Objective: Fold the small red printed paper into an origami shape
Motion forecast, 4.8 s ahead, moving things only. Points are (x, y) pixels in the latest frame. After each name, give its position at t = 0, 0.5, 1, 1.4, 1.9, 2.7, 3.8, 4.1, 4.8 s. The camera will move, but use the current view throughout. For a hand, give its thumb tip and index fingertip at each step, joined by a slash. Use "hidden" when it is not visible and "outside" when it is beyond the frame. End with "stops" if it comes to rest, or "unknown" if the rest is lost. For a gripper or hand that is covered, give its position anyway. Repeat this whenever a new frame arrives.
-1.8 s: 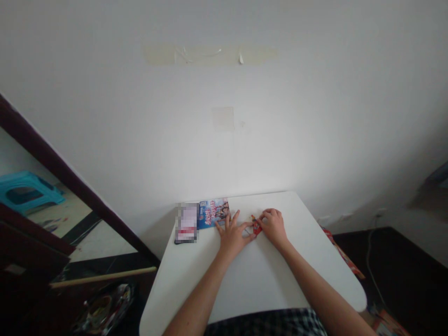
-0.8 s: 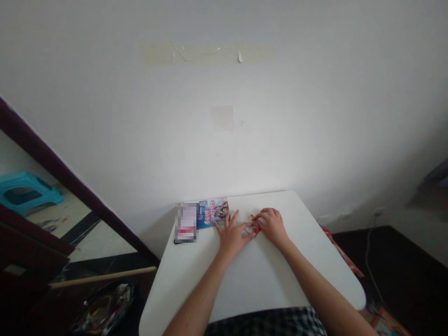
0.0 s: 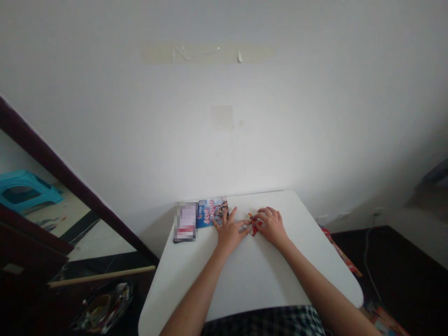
right hand: (255, 223)/(253, 219) (255, 228)/(252, 220) (254, 233)/(252, 220) (255, 234)/(254, 220) (256, 229)/(256, 220) (255, 218)/(256, 219) (257, 216)/(257, 216) (256, 217)/(256, 217) (255, 225)/(254, 218)

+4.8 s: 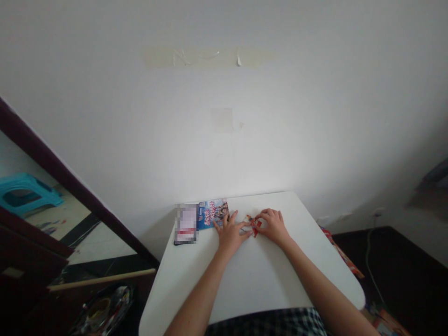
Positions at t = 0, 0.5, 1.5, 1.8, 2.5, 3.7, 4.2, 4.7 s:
left hand: (251, 234)/(249, 225) (251, 233)/(249, 225) (249, 233)/(249, 219) (249, 232)/(243, 220) (243, 231)/(244, 223) (243, 226)/(242, 226) (243, 229)/(243, 222) (245, 232)/(246, 223)
right hand: (256, 227)/(255, 219) (256, 236)/(255, 219) (257, 229)/(255, 219) (257, 229)/(254, 218) (256, 228)/(253, 221) (250, 232)/(252, 231) stops

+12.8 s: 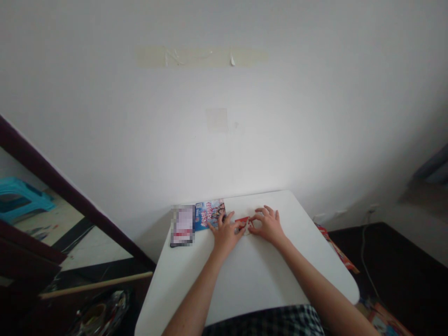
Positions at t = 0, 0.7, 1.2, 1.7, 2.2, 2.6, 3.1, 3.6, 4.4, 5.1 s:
left hand: (244, 231)/(244, 227) (243, 230)/(244, 226) (244, 230)/(244, 227) (243, 230)/(244, 226) (243, 230)/(244, 226) (243, 230)/(243, 220) (239, 227)/(238, 220) (242, 232)/(241, 223) (239, 229)/(237, 215) (238, 225)/(237, 216)
right hand: (251, 229)/(251, 221) (252, 226)/(251, 221) (252, 230)/(251, 230) (252, 222)/(250, 221) (252, 219)/(249, 215) (254, 221)/(249, 215) (254, 226)/(255, 227) (253, 225)/(252, 220) (256, 218)/(258, 219) (255, 225)/(253, 225)

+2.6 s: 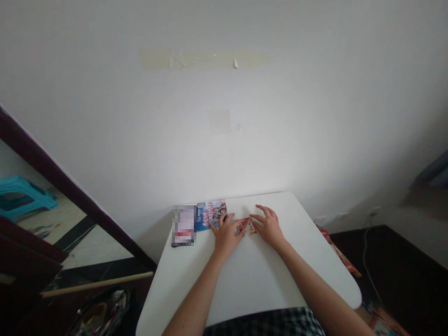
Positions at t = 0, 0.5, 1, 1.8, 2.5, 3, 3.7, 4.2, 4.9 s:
right hand: (254, 222)/(250, 216) (255, 228)/(256, 228) (254, 226)/(253, 222) (257, 220)/(259, 221) (256, 226)/(253, 226) (253, 229)/(249, 228) (252, 232)/(248, 230) (252, 230)/(247, 227) (262, 225)/(252, 222)

